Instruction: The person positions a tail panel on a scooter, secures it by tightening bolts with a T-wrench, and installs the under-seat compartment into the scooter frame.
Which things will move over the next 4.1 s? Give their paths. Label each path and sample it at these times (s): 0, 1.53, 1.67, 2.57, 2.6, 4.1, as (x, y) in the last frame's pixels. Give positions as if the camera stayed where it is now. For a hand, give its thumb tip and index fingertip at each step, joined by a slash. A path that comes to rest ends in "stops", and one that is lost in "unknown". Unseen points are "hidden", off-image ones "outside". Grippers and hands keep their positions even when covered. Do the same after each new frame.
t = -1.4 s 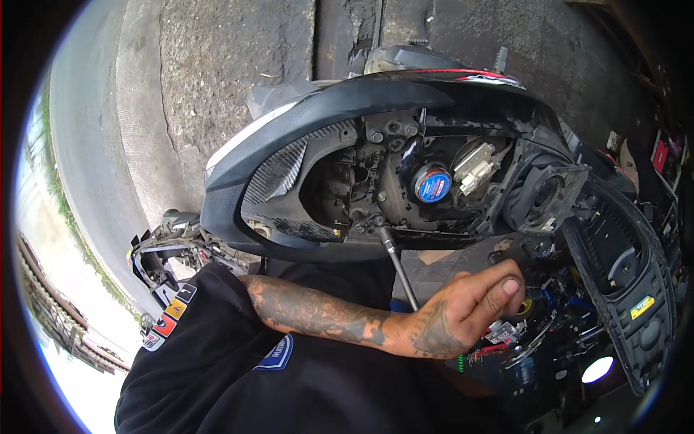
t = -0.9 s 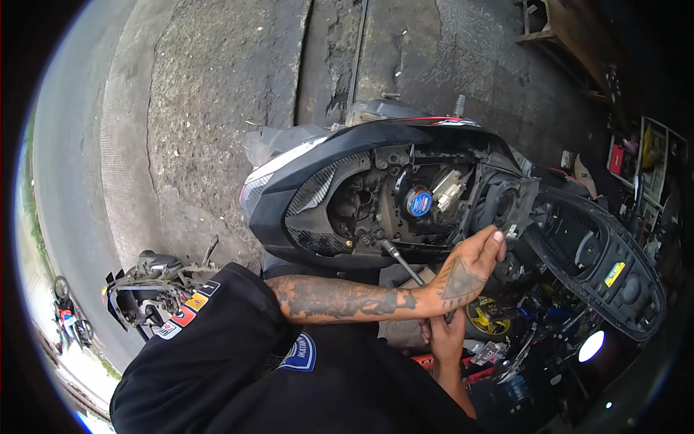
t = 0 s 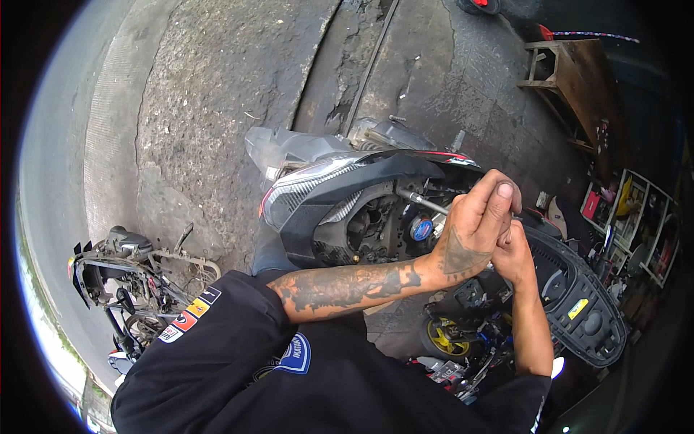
metal T-handle socket wrench: (434, 206) (423, 206) (419, 203) (456, 219) (455, 221) (436, 202)
left hand: (503, 182)/(512, 206) (508, 171)/(506, 199) (501, 176)/(499, 200) (445, 209)/(442, 209) (430, 211)/(429, 210) (379, 256)/(385, 245)
right hand: (481, 242)/(488, 241) (446, 254)/(436, 251) (443, 255)/(433, 258) (466, 228)/(462, 219) (468, 229)/(463, 220) (457, 230)/(456, 207)

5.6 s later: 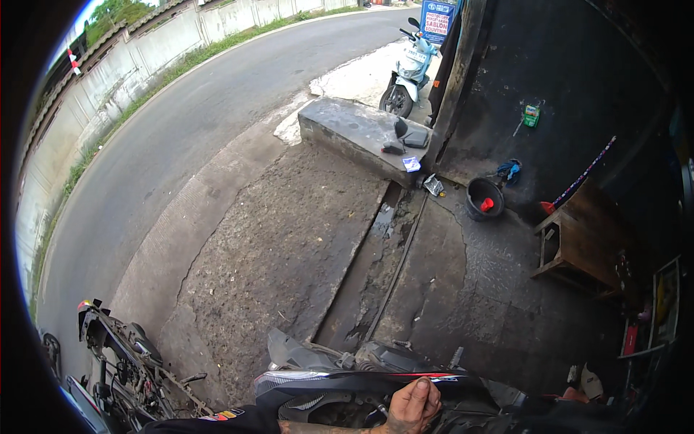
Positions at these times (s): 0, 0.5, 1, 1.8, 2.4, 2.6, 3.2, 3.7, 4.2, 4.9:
metal T-handle socket wrench: hidden (433, 432) outside outside outside outside outside outside outside outside
left hand: (420, 378)/(431, 397) (420, 359)/(427, 364) (305, 427)/(292, 409) (230, 432)/outside (227, 414)/(241, 411) (246, 410)/(260, 408) (313, 406)/(325, 393) (306, 391)/(314, 375) (274, 386)/(290, 376) (286, 392)/(299, 388)
right hand: outside/(402, 428) (408, 423)/(414, 410) outside outside outside outside outside/(286, 433) (362, 432)/(358, 431) outside outside

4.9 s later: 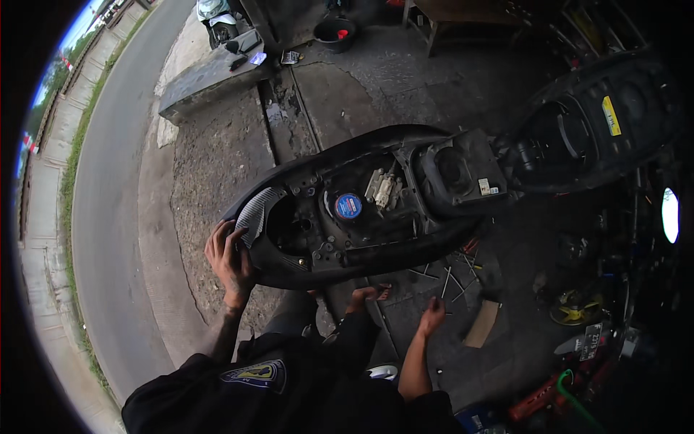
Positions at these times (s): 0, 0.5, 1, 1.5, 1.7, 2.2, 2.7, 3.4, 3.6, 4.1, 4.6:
black plastic fuel tank cover with round opening and stickers: (463, 170) (463, 169) (461, 168) (354, 205) (366, 200) (371, 198) (375, 200) (379, 205) (380, 205) (383, 202) (375, 203)
left hand: (241, 247)/(242, 230) (252, 244)/(256, 232) (247, 243)/(252, 234) (247, 248)/(251, 236) (247, 249)/(251, 236) (244, 249)/(249, 236) (244, 250)/(250, 238) (320, 181)/(320, 147) (332, 172)/(338, 142) (331, 169)/(340, 148) (327, 164)/(341, 147)
right hand: (433, 297)/(435, 296) (447, 203)/(460, 178) (440, 199)/(455, 171) (325, 260)/(338, 224) (320, 244)/(338, 215) (334, 238)/(352, 211) (352, 252)/(365, 221) (345, 255)/(356, 226) (343, 257)/(354, 228) (334, 251)/(345, 225) (326, 247)/(339, 223)

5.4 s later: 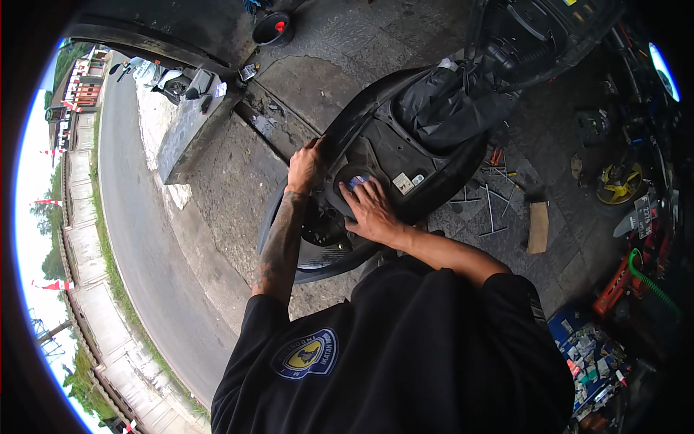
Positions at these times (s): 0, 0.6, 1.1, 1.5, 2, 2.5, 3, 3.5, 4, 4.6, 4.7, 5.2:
black plastic fuel tank cover with round opening and stickers: (376, 165) (376, 167) (378, 165) (376, 164) (373, 168) (369, 169) (362, 171) (365, 173) (369, 175) (372, 170) stops
left hand: (324, 155)/(327, 138) (324, 156)/(328, 134) (326, 156)/(327, 136) (330, 146)/(326, 142) (321, 150)/(322, 141) (317, 173)/(308, 155) (317, 168)/(312, 156) (313, 165)/(311, 159) (314, 164)/(309, 154) (316, 164)/(309, 157) (327, 166)/(308, 154) (329, 177)/(305, 156)
right hand: (348, 223)/(341, 183) (346, 223)/(340, 185) (348, 216)/(341, 180) (345, 211)/(341, 177) (354, 203)/(345, 175) (353, 167)/(342, 151) (347, 187)/(344, 149) (341, 187)/(341, 144) (362, 204)/(345, 161) (372, 171)/(365, 146) (373, 171)/(372, 142) (370, 152)/(376, 124)

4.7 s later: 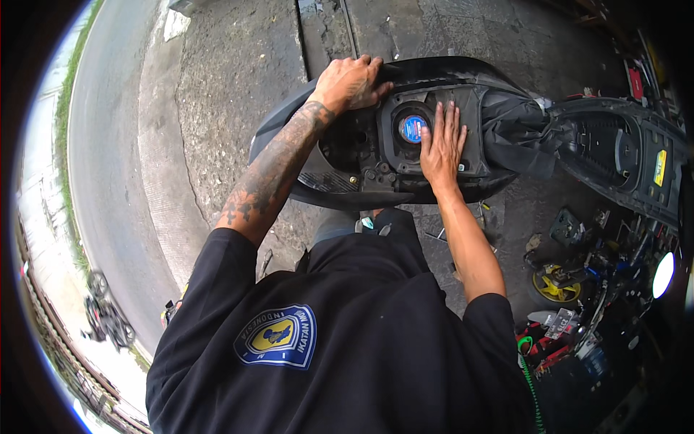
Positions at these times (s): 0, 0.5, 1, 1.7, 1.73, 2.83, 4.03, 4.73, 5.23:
left hand: (387, 87)/(374, 61) (378, 98)/(369, 61) (436, 91)/(406, 53) (442, 103)/(417, 63) (441, 102)/(417, 64) (441, 90)/(415, 51) (464, 131)/(457, 107) (275, 110)/(253, 112) (231, 140)/(228, 123)
right hand: (423, 126)/(443, 102) (434, 109)/(457, 91) (429, 107)/(453, 89) (488, 75)/(498, 70) (484, 73)/(494, 68) (458, 120)/(477, 104) (484, 180)/(471, 178) (468, 191)/(469, 184) (446, 223)/(444, 221)

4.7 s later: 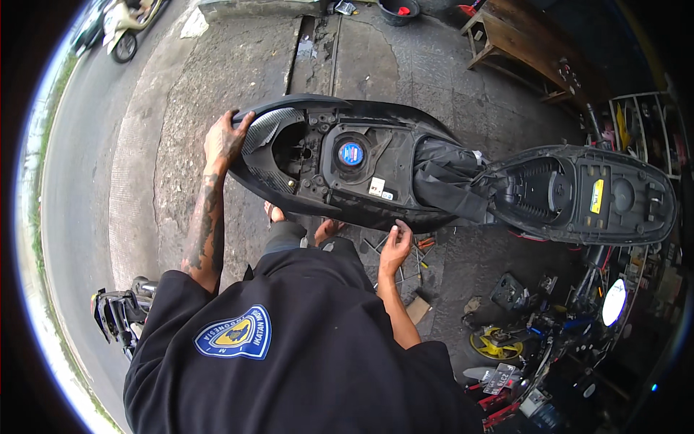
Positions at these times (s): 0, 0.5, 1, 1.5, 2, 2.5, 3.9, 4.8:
left hand: (252, 113)/(235, 113) (210, 128)/(213, 114) (187, 132)/(186, 119) (193, 136)/(193, 111) (190, 133)/(194, 117) (221, 117)/(225, 113) (244, 124)/(256, 115) (241, 124)/(241, 119)
right hand: (399, 227)/(401, 221) (377, 259)/(375, 258) (329, 285)/(327, 285) (325, 288)/(323, 284) (326, 286)/(325, 282) (354, 261)/(351, 264) (284, 292)/(284, 295) (292, 319)/(288, 320)

